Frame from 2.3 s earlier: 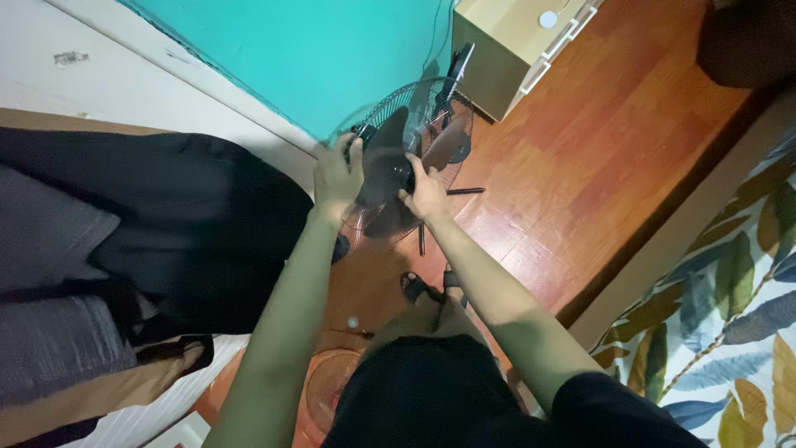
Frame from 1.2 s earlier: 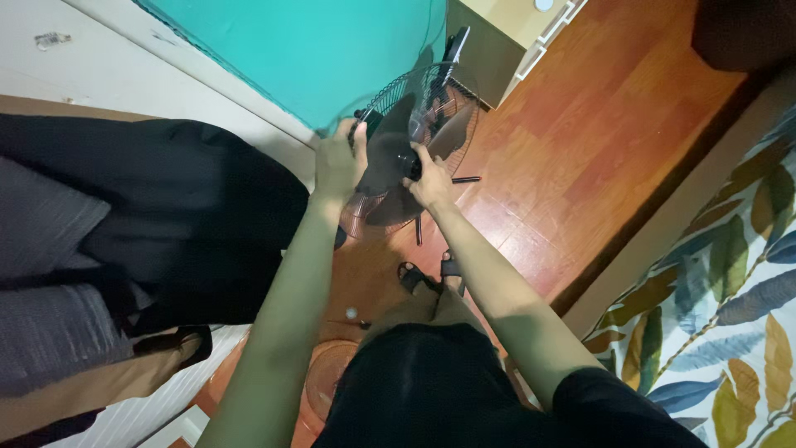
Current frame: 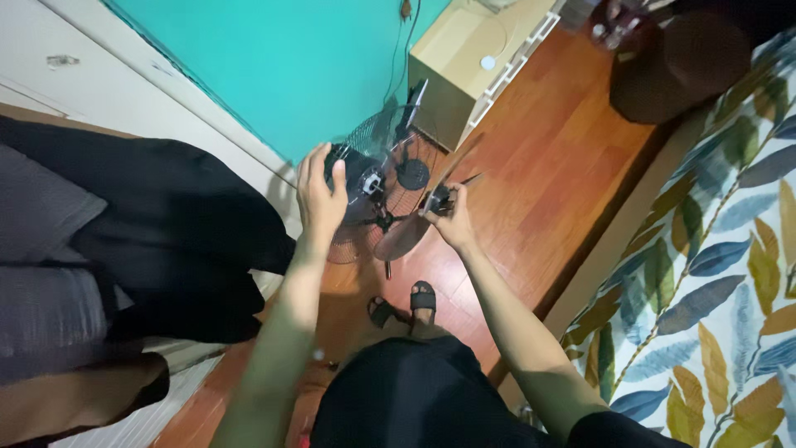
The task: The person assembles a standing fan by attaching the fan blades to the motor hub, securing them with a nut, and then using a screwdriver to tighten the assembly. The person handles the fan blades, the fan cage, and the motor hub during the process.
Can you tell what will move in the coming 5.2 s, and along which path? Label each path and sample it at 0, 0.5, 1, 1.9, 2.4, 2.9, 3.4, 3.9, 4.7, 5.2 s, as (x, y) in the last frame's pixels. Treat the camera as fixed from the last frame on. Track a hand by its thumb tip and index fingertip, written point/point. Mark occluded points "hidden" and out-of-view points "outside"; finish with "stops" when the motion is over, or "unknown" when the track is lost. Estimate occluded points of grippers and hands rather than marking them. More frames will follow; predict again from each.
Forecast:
dark three-blade fan propeller: (435, 202) (437, 175) (429, 167) (327, 329) outside outside outside outside outside outside
left hand: (339, 161)/(328, 144) (390, 190)/(393, 183) (374, 192)/(383, 188) (327, 383)/(339, 377) outside outside outside outside outside outside
right hand: (420, 213)/(445, 189) (426, 191)/(442, 160) (418, 189)/(437, 149) (344, 343)/(309, 306) (303, 426)/(301, 405) outside outside outside outside outside

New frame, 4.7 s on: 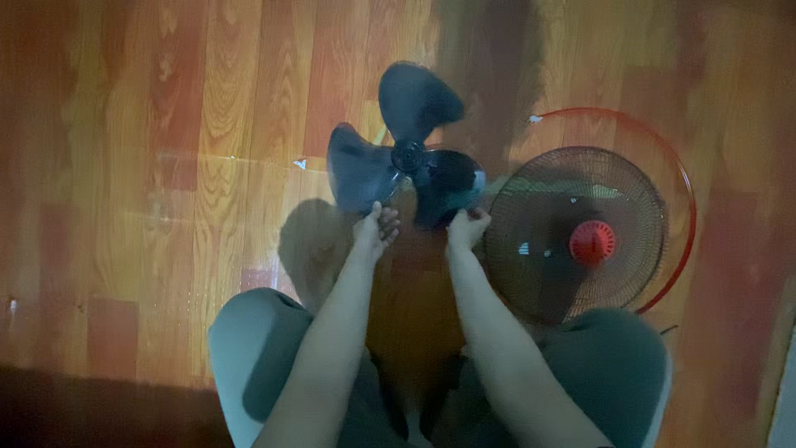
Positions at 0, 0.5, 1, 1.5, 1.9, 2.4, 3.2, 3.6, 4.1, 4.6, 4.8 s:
left hand: (377, 204)/(387, 212) (383, 201)/(400, 211) (330, 253)/(349, 257) outside unknown
right hand: (462, 212)/(475, 209) (460, 211)/(467, 205) (458, 268)/(452, 262) outside outside outside outside outside outside outside outside

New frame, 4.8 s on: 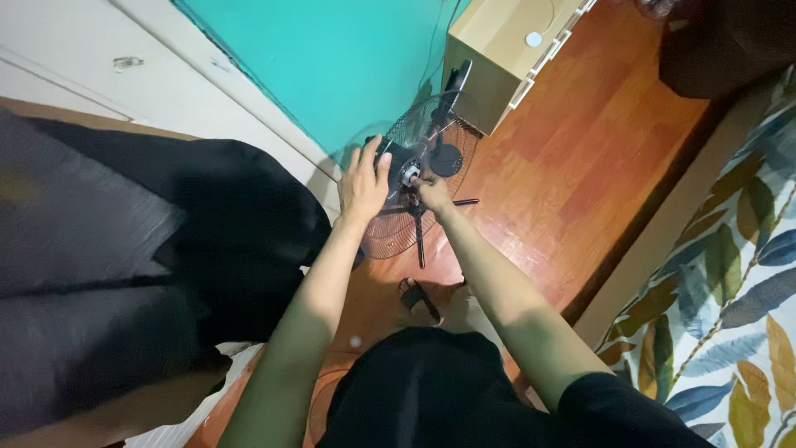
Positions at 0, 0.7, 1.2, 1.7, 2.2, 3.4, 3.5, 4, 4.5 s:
left hand: (387, 156)/(377, 135) (388, 153)/(379, 144) (388, 154)/(378, 144) (389, 154)/(377, 144) (388, 155)/(379, 145) (386, 151)/(374, 142) (385, 153)/(374, 142) (400, 170)/(373, 138) (373, 166)/(371, 153)

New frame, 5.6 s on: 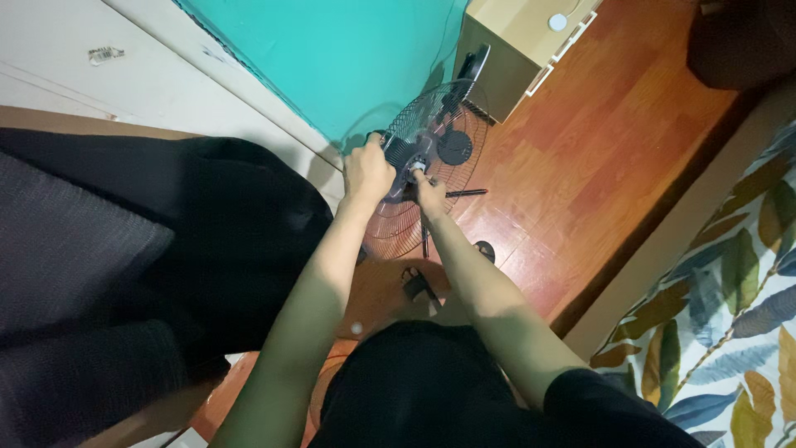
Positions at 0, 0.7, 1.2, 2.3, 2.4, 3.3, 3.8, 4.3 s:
left hand: (379, 158)/(377, 142) (378, 158)/(376, 142) (380, 155)/(375, 139) (362, 167)/(364, 158) (361, 170)/(363, 158) (361, 166)/(362, 157) stops
right hand: (416, 168)/(417, 177) (414, 170)/(417, 176) (410, 174)/(419, 178) (428, 152)/(422, 166) (427, 151)/(422, 164) (419, 142)/(420, 159) (413, 159)/(430, 147) (426, 140)/(417, 153)

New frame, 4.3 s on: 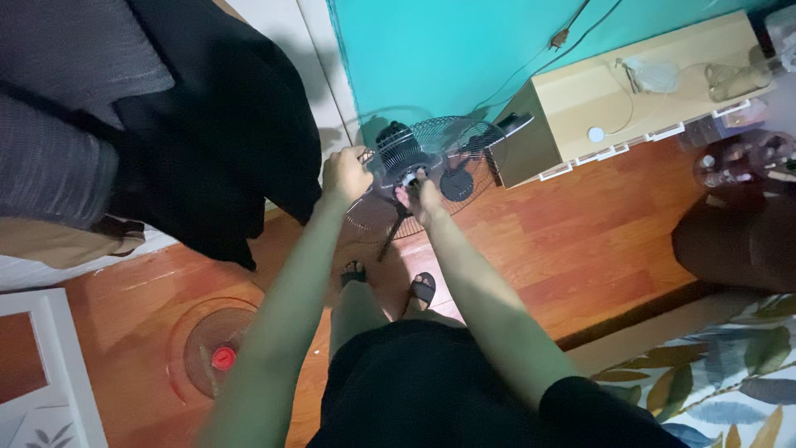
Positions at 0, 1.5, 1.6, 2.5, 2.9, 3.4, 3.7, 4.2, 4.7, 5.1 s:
right hand: (419, 167)/(406, 176) (405, 181)/(425, 175) (407, 180)/(426, 172) (417, 171)/(417, 179) (413, 177)/(423, 179) (408, 179)/(425, 171) (425, 170)/(409, 182) (417, 176)/(413, 180) (407, 180)/(425, 178) (409, 178)/(430, 175)

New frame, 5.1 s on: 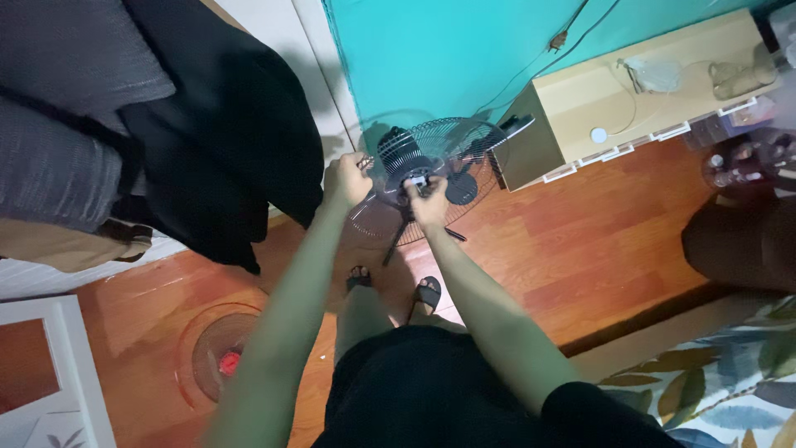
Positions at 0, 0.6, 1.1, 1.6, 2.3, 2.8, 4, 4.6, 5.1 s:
right hand: (411, 183)/(431, 181) (416, 179)/(416, 182) (408, 191)/(429, 176) (415, 178)/(406, 186) (412, 195)/(429, 178) (412, 180)/(404, 188) (416, 180)/(407, 190) (405, 189)/(411, 188) (408, 179)/(400, 189)

